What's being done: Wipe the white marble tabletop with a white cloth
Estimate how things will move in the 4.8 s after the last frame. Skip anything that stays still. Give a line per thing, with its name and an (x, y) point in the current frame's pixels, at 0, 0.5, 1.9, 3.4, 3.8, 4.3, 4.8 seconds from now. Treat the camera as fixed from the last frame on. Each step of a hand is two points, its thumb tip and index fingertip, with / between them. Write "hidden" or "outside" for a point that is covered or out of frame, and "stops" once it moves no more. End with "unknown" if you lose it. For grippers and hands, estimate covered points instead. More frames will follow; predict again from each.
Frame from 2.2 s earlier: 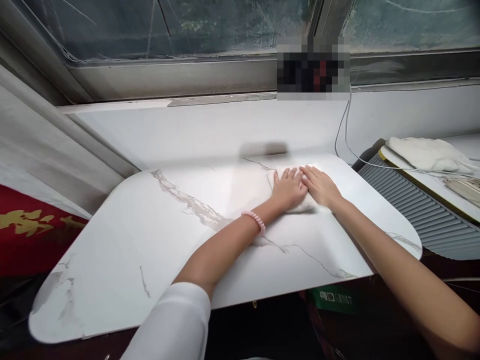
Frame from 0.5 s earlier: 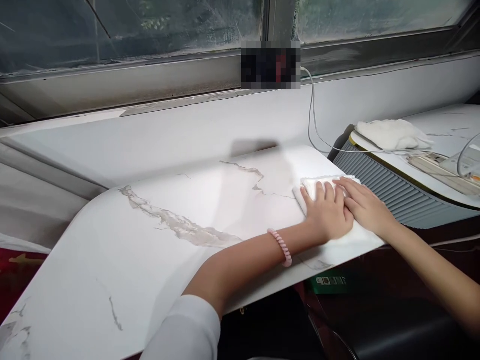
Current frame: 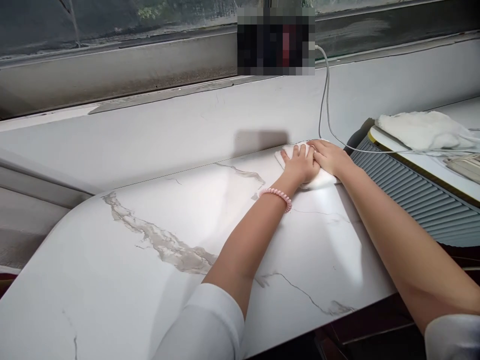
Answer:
folded white cloth: (307, 166) (307, 185) (264, 170) (226, 200) (223, 181) (201, 261) (156, 290)
left hand: (316, 160)/(312, 149) (318, 180)/(313, 165) (264, 161)/(261, 152) (221, 190)/(222, 177) (217, 173)/(219, 163) (195, 255)/(198, 229) (150, 281)/(159, 250)
right hand: (314, 152)/(306, 145) (318, 174)/(310, 162) (270, 159)/(266, 152) (226, 187)/(225, 176) (223, 170)/(221, 162) (201, 255)/(201, 229) (158, 288)/(154, 256)

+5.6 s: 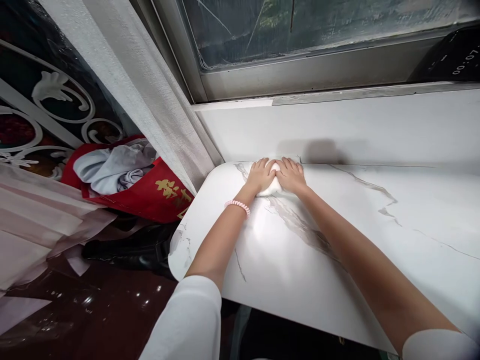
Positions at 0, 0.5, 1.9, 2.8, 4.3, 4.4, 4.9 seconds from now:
folded white cloth: (273, 177) (252, 225) (239, 183) (277, 233) (357, 295) (368, 303) (361, 203)
left hand: (273, 170)/(274, 161) (249, 220)/(251, 203) (235, 176)/(239, 167) (274, 227)/(275, 208) (369, 288)/(358, 251) (380, 301)/(369, 258) (366, 195)/(362, 181)
right hand: (279, 170)/(275, 162) (253, 224)/(253, 205) (239, 182)/(240, 169) (283, 230)/(275, 212) (373, 297)/(357, 254) (387, 305)/(369, 260) (375, 195)/(361, 182)

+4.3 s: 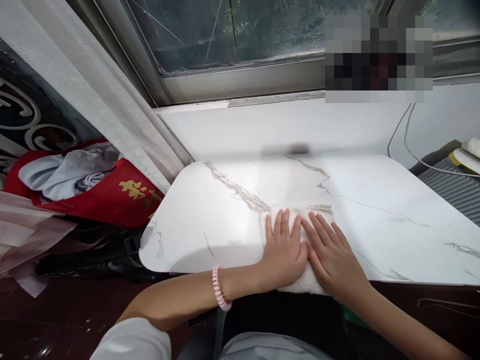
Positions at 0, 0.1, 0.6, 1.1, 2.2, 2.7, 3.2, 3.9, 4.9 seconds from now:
folded white cloth: (299, 247) (305, 251) (306, 182) (308, 169) (316, 193) (311, 191) (316, 194) (338, 217) (357, 186)
left hand: (305, 240)/(300, 216) (311, 247)/(307, 219) (308, 175)/(306, 165) (309, 160)/(309, 153) unknown
right hand: (308, 246)/(298, 218) (316, 248)/(305, 220) (314, 174)/(306, 166) (315, 159)/(307, 154) (325, 184)/(317, 175) (325, 184)/(317, 174) (324, 185)/(317, 175) (350, 201)/(342, 188) (370, 174)/(360, 165)

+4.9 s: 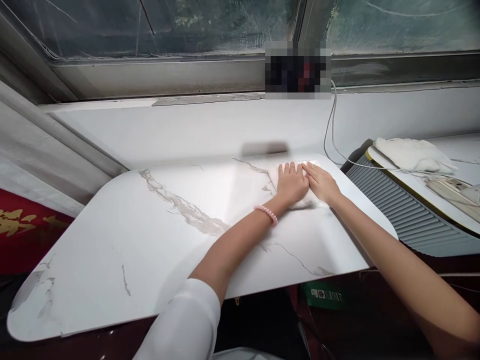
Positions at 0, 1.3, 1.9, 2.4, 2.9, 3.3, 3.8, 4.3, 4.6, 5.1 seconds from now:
folded white cloth: (298, 186) (309, 170) (308, 176) (306, 227) (287, 218) (275, 177) (270, 184) (246, 262) (235, 253) (223, 181)
left hand: (304, 176)/(298, 166) (313, 158)/(312, 152) (311, 167)/(309, 159) (314, 219)/(313, 201) (294, 207)/(295, 192) (276, 169)/(278, 161) (271, 176)/(272, 166) (249, 255)/(252, 229) (232, 246)/(236, 221) (220, 173)/(223, 164)
right hand: (306, 174)/(300, 166) (315, 158)/(312, 151) (314, 168)/(311, 159) (317, 218)/(315, 199) (298, 207)/(296, 192) (281, 169)/(280, 160) (276, 176)/(275, 165) (256, 250)/(254, 224) (240, 239)/(240, 215) (226, 172)/(226, 163)

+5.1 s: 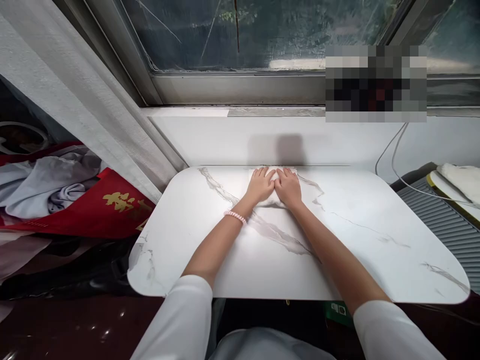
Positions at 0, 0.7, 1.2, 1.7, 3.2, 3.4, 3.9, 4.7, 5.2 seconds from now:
folded white cloth: (273, 188) (263, 217) (229, 259) (223, 190) (190, 237) (201, 257) (223, 220) (254, 185) (274, 223)
left hand: (272, 181)/(274, 172) (263, 210)/(265, 196) (224, 249)/(230, 229) (221, 182)/(226, 173) (188, 237)/(192, 217) (200, 252)/(203, 229) (220, 214)/(223, 199) (253, 180)/(255, 170) (275, 216)/(275, 201)
right hand: (279, 180)/(276, 171) (267, 210)/(267, 195) (230, 255)/(227, 227) (228, 179)/(225, 171) (189, 237)/(193, 215) (201, 253)/(203, 228) (226, 211)/(224, 196) (259, 178)/(256, 169) (280, 215)/(276, 199)

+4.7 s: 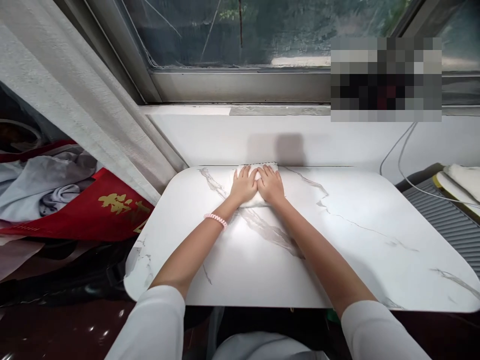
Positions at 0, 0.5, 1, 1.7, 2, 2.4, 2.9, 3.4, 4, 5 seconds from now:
folded white cloth: (256, 186) (277, 225) (291, 269) (298, 186) (296, 183) (304, 201) (336, 268) (324, 201) (326, 187) (408, 272)
left hand: (255, 181)/(257, 171) (278, 219)/(278, 202) (293, 263)/(293, 236) (299, 180)/(299, 171) (299, 174)/(299, 167) (308, 193)/(306, 182) (349, 264)/(343, 237) (326, 190)/(328, 183) (328, 179)/(327, 172) (425, 271)/(409, 241)
right hand: (262, 179)/(258, 169) (284, 218)/(280, 201) (298, 260)/(291, 234) (304, 179)/(297, 171) (305, 174)/(297, 167) (313, 192)/(307, 182) (350, 262)/(341, 236) (331, 192)/(327, 182) (334, 180)/(327, 172) (420, 259)/(402, 238)

